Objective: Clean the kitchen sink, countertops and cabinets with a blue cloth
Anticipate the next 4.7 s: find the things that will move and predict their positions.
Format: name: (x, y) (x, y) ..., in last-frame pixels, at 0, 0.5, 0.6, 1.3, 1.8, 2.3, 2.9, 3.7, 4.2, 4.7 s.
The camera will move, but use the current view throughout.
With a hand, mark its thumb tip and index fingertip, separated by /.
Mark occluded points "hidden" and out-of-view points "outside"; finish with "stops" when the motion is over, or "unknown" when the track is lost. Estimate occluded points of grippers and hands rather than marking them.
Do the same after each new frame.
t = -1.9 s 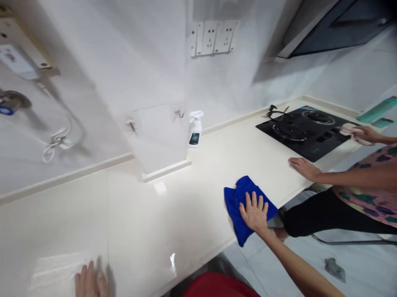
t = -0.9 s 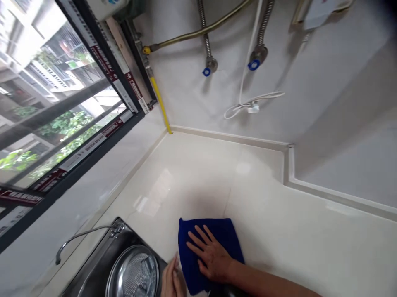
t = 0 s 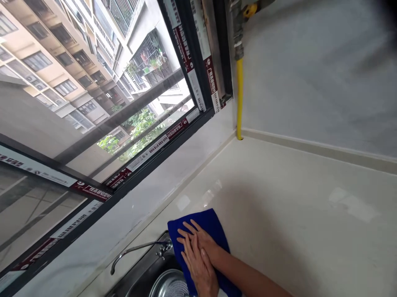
blue cloth: (202, 247) (187, 216) (191, 212) (251, 293) outside outside outside hidden hidden outside
left hand: (201, 252)/(195, 236) (187, 206)/(177, 203) (192, 204)/(183, 199) outside/(234, 264) outside unknown
right hand: (184, 252)/(176, 241) (177, 214)/(173, 208) (181, 208)/(177, 201) (238, 273)/(225, 251) outside outside outside unknown

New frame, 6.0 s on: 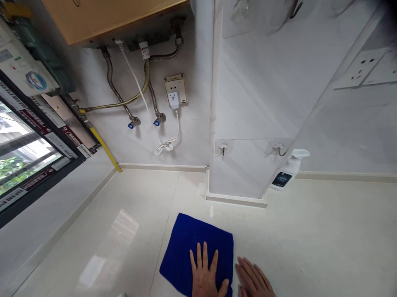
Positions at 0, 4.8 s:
left hand: (226, 283)/(218, 252) outside
right hand: (244, 285)/(236, 266) (191, 263)/(183, 247)

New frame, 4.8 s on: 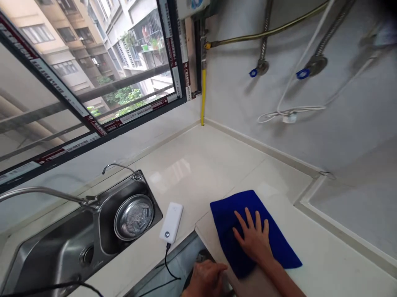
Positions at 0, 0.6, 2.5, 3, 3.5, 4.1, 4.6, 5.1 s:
blue cloth: (251, 231) (258, 195) (168, 166) (153, 161) (158, 177) (154, 180) (242, 225) (277, 268)
left hand: (217, 276)/(226, 269) (180, 264)/(185, 254) (172, 167)/(169, 161) (155, 162)/(151, 157) (160, 182)/(155, 176) (152, 178)/(152, 175) (236, 226)/(240, 218) (176, 227)/(165, 213)
right hand: (238, 227)/(237, 212) (243, 190)/(249, 181) unknown

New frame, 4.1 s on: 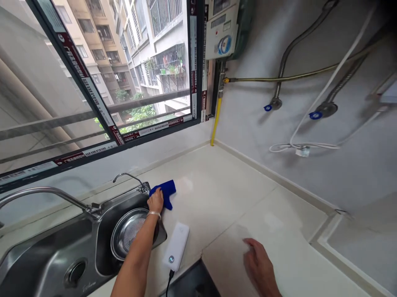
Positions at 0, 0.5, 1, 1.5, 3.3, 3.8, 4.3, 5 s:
blue cloth: (163, 194) (259, 259) outside outside outside outside (182, 260) outside
white power bank with black cable: (177, 246) (177, 246) (177, 239) (179, 231) (201, 214) stops
left hand: (162, 191)/(161, 188) (254, 259)/(257, 250) (182, 250)/(171, 232) (187, 242)/(175, 234) outside outside outside outside
right hand: (250, 250)/(245, 240) (259, 266)/(256, 243) outside outside outside outside (180, 277)/(171, 269) outside

